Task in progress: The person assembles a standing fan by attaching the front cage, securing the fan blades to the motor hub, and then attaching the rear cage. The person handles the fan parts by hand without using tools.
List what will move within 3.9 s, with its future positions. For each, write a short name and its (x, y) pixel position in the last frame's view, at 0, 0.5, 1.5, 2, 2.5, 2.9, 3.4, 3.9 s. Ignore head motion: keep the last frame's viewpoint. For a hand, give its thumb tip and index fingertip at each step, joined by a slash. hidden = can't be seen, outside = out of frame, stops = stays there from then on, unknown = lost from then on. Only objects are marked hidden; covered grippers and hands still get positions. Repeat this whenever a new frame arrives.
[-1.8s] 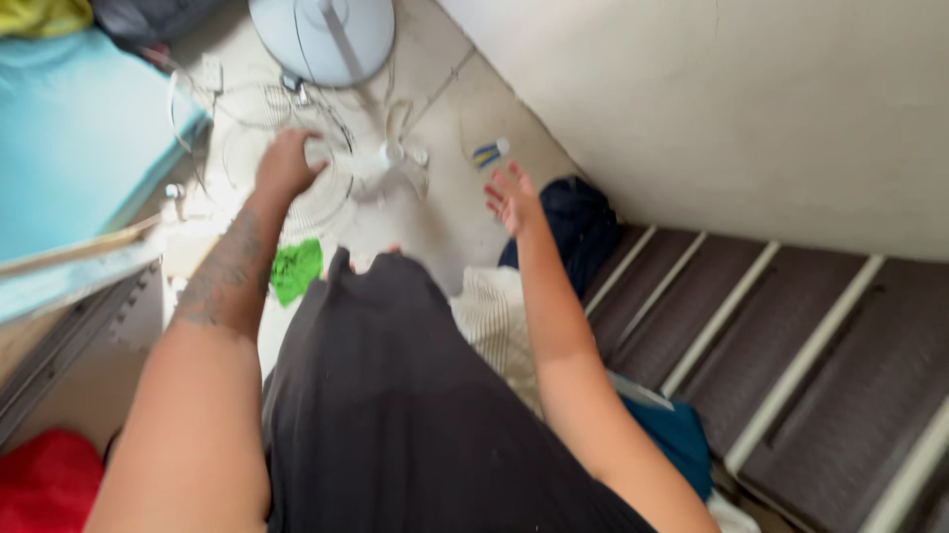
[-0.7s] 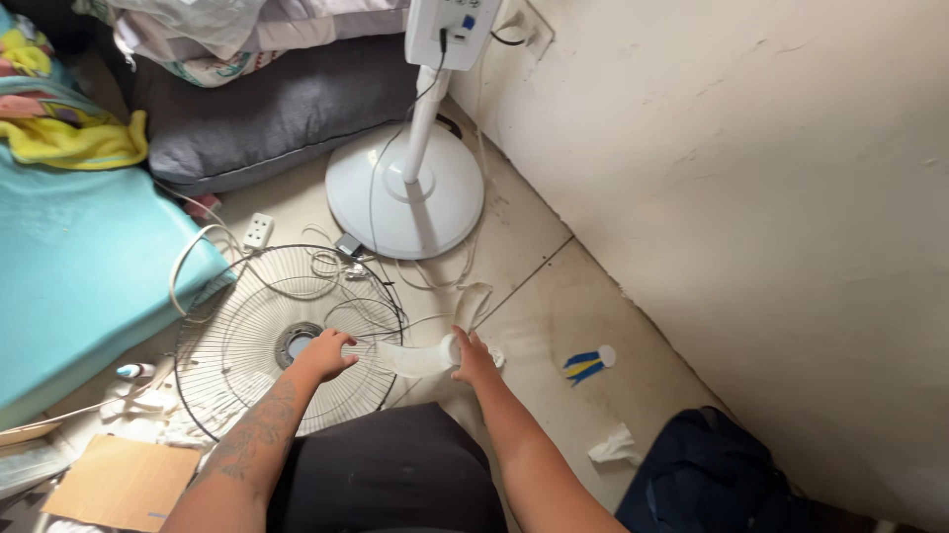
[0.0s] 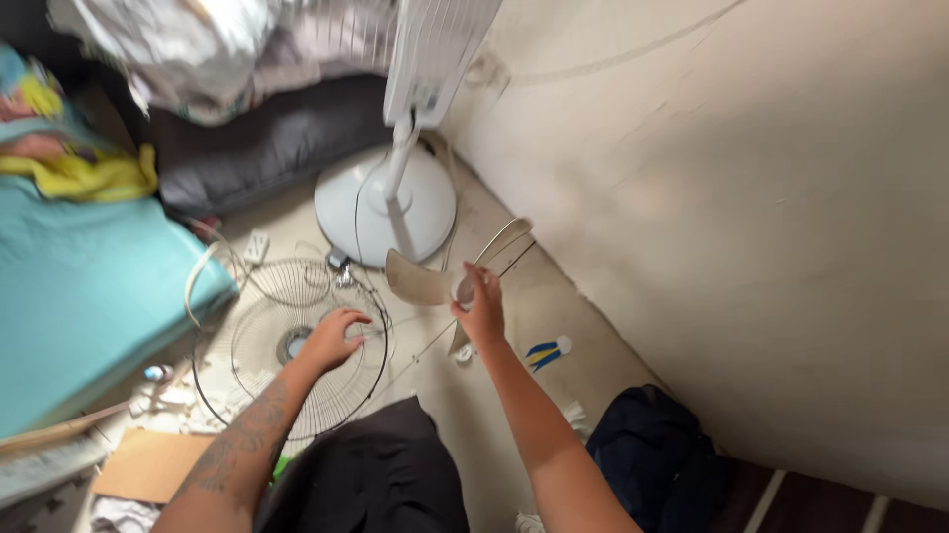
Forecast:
white three-blade fan propeller: (461, 289) (631, 105) outside hidden outside outside outside outside
left hand: (366, 339)/(367, 320) (502, 261)/(488, 203) (640, 204)/(721, 50) (618, 180)/(678, 40) (600, 155)/(627, 35) (589, 155)/(579, 46) (546, 173)/(538, 46) (511, 164)/(534, 36)
right hand: (452, 303)/(466, 263) (526, 179)/(672, 98) (742, 232)/(778, 240) (733, 221)/outside (616, 151)/(727, 42) (623, 157)/(746, 17) (631, 180)/(724, 33) (615, 206)/(707, 58)

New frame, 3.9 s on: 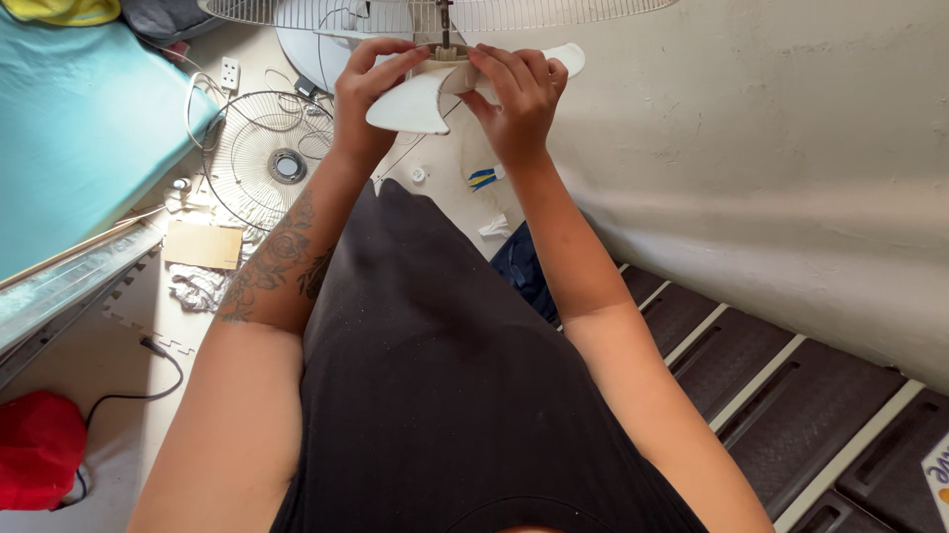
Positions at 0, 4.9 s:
white three-blade fan propeller: (446, 68) (473, 189)
right hand: (460, 92)/(476, 55) (463, 210)/(488, 181)

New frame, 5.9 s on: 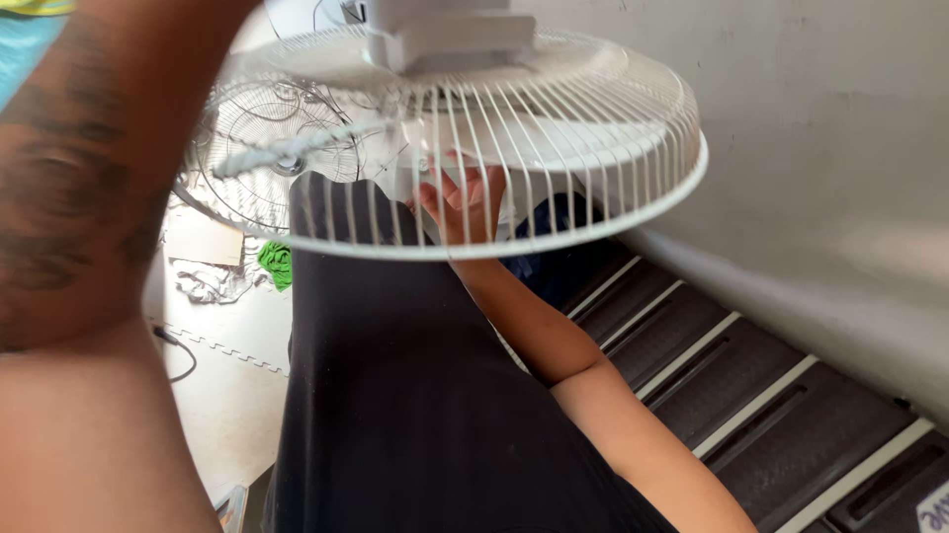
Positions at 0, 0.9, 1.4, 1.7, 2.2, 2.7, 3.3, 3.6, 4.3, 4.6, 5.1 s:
white three-blade fan propeller: (437, 130) hidden hidden hidden outside stops
small white blade cap nut: hidden (401, 221) (401, 221) (401, 221) (401, 221) (333, 136) (336, 125) hidden hidden hidden hidden
right hand: (423, 189)/(466, 142) (473, 272)/(473, 271) (457, 268)/(460, 251) (425, 227)/(428, 212) (375, 145)/(383, 117) (375, 130)/(369, 103) (363, 119)/(379, 107) (351, 48)/(365, 24) outside outside outside

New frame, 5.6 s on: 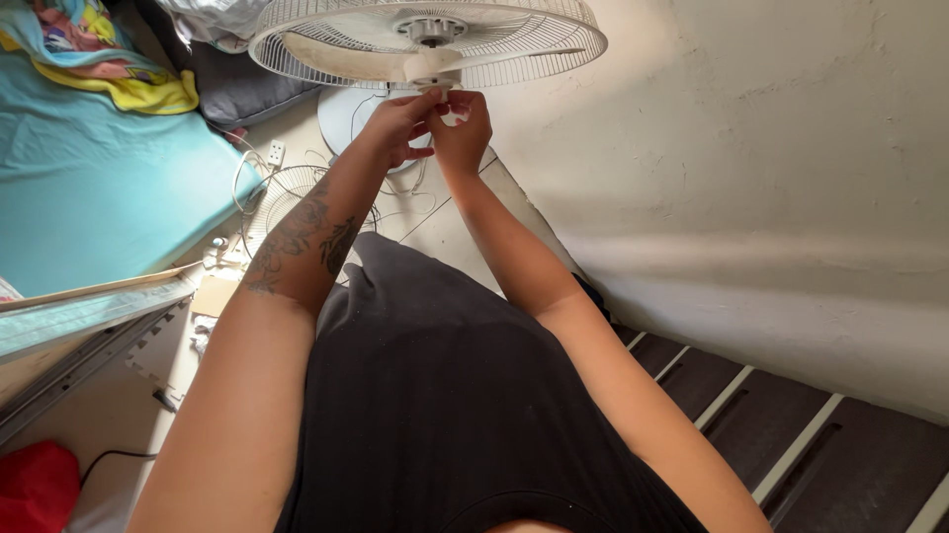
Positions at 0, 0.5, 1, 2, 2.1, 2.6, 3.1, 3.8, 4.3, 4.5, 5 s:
white three-blade fan propeller: (432, 67) (436, 68) (432, 67) (425, 65) (425, 65) (414, 58) (405, 58) (409, 56) (409, 47) stops
small white blade cap nut: (440, 95) (438, 92) (434, 92) (427, 83) (426, 91) (412, 82) (408, 86) (420, 84) (418, 74) (413, 73) (422, 74)
left hand: (436, 90)/(443, 101) (438, 91)/(443, 103) (433, 91)/(438, 102) (432, 84)/(437, 93) (431, 85)/(436, 92) (426, 90)/(401, 88) (405, 83)/(397, 88) (434, 95)/(396, 85) (401, 76)/(411, 87) (391, 75)/(417, 91) (435, 93)/(393, 80)
right hand: (428, 105)/(449, 98) (465, 106)/(464, 74) (466, 127)/(475, 83) (473, 91)/(487, 91) (476, 90)/(489, 82) (489, 53)/(486, 47) (493, 59)/(488, 51) (502, 60)/(498, 50) stops

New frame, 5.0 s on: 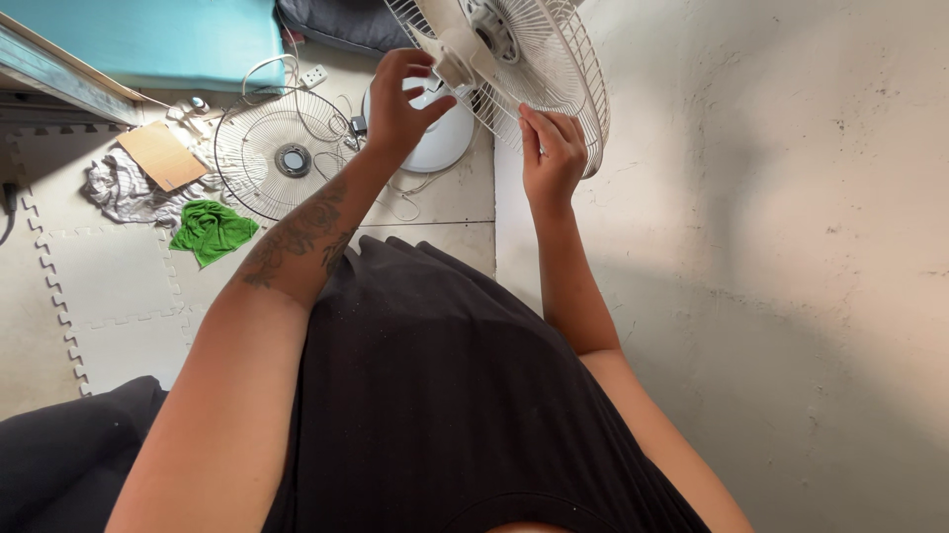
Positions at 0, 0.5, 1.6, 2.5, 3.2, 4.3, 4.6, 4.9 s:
left hand: (453, 100)/(429, 60) (434, 61)/(440, 73) (432, 58)/(445, 91) (421, 66)/(445, 95) (452, 90)/(434, 63) (445, 72)/(432, 72) (413, 61)/(433, 87) (445, 85)/(421, 57)

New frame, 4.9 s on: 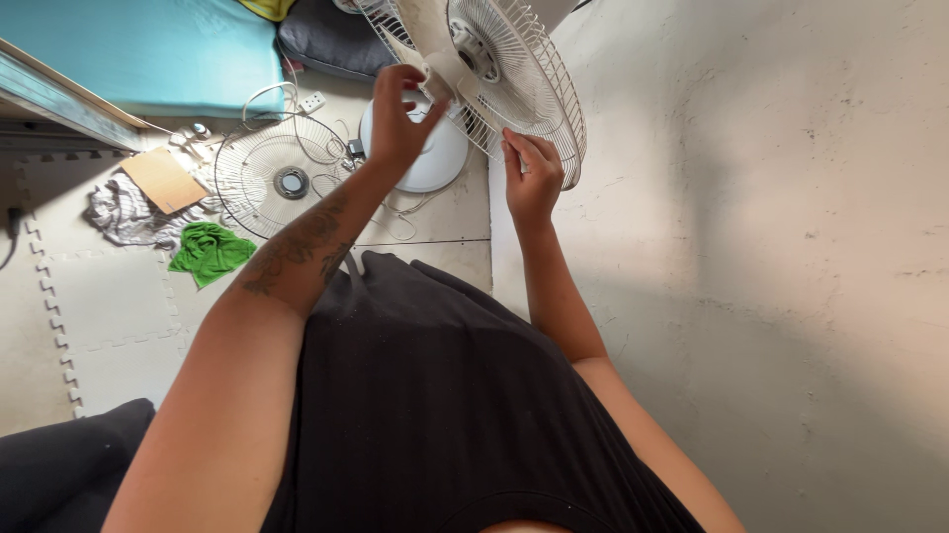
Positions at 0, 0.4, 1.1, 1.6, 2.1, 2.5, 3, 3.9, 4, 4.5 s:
white three-blade fan propeller: (451, 77) (444, 71) (439, 67) stops
left hand: (442, 105)/(417, 80) (428, 79)/(430, 89) (437, 101)/(419, 77) (444, 100)/(415, 80) (432, 90)/(416, 102) (417, 84)/(427, 106) (424, 87)/(422, 98) (404, 70)/(429, 109) (405, 70)/(429, 105) (409, 77)/(424, 103)
right hand: (504, 142)/(507, 130) (502, 140)/(505, 129) (496, 135)/(498, 124) (495, 136)/(497, 124) (494, 136)/(495, 127) (489, 140)/(492, 130) (488, 140)/(489, 130) (488, 142)/(488, 131) stops

